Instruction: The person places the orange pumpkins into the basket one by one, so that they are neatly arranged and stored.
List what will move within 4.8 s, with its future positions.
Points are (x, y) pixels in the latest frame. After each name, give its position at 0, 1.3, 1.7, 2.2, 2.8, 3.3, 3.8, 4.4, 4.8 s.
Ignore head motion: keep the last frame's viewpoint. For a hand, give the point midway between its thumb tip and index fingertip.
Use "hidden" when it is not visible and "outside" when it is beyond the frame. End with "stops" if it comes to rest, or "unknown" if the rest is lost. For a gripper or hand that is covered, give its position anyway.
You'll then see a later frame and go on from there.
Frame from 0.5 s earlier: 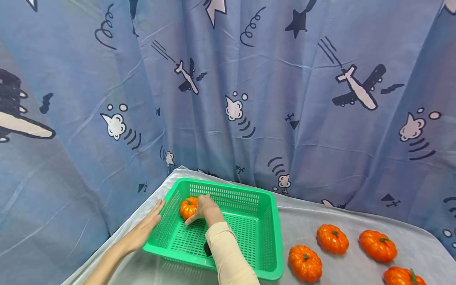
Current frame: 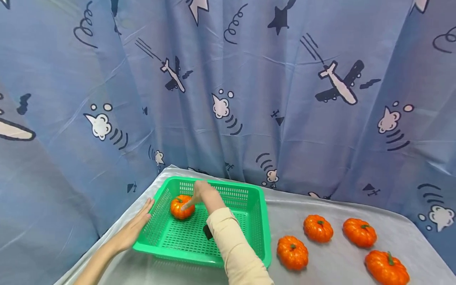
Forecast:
orange pumpkin: (387, 268) (387, 268) (387, 268) (387, 268) (389, 266) (385, 267) (383, 260) (371, 202) (319, 174)
right hand: (197, 200) (329, 189) (384, 215) (400, 239) (395, 249) (395, 263) (394, 258) (378, 201) (326, 172)

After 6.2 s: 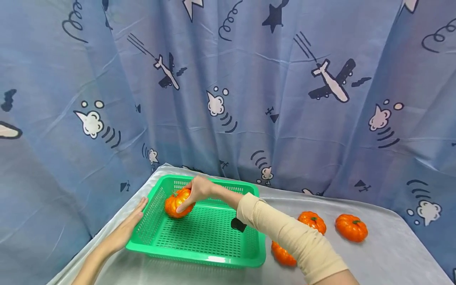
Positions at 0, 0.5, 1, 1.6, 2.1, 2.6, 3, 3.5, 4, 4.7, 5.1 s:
orange pumpkin: (182, 203) (176, 227) (175, 231) (168, 234) (163, 235) (163, 237) stops
right hand: (189, 204) (189, 223) (185, 233) (179, 231) (177, 234) (178, 235) (182, 224) (236, 192) (342, 209) (397, 241) (384, 234)

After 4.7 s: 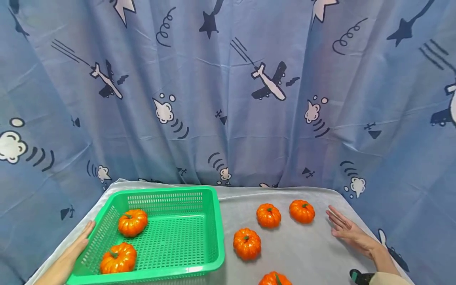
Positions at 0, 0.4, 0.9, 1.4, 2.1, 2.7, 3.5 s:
orange pumpkin: (301, 211) (301, 211) (297, 210) (299, 199) (245, 162) (163, 169) (161, 207)
right hand: (335, 215) (326, 211) (306, 207) (305, 196) (250, 158) (171, 168) (169, 204)

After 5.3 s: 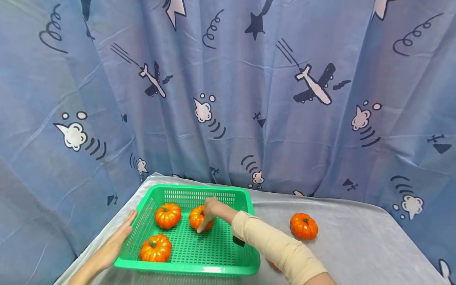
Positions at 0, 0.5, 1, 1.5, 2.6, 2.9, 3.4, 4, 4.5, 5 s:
orange pumpkin: outside outside outside outside outside outside (330, 240) (276, 187) (224, 193) (200, 234)

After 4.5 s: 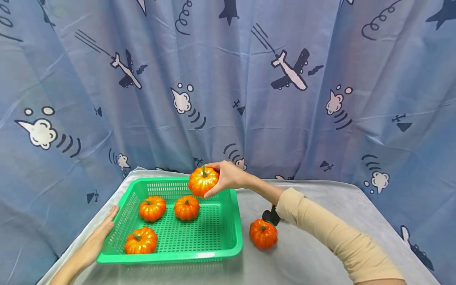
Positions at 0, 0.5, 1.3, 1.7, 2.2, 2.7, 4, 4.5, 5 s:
orange pumpkin: (204, 182) (182, 224) (185, 240) (189, 239) stops
right hand: (211, 182) (193, 225) (194, 238) (202, 239) (203, 235) (241, 194) (317, 205) (296, 204) (281, 206)

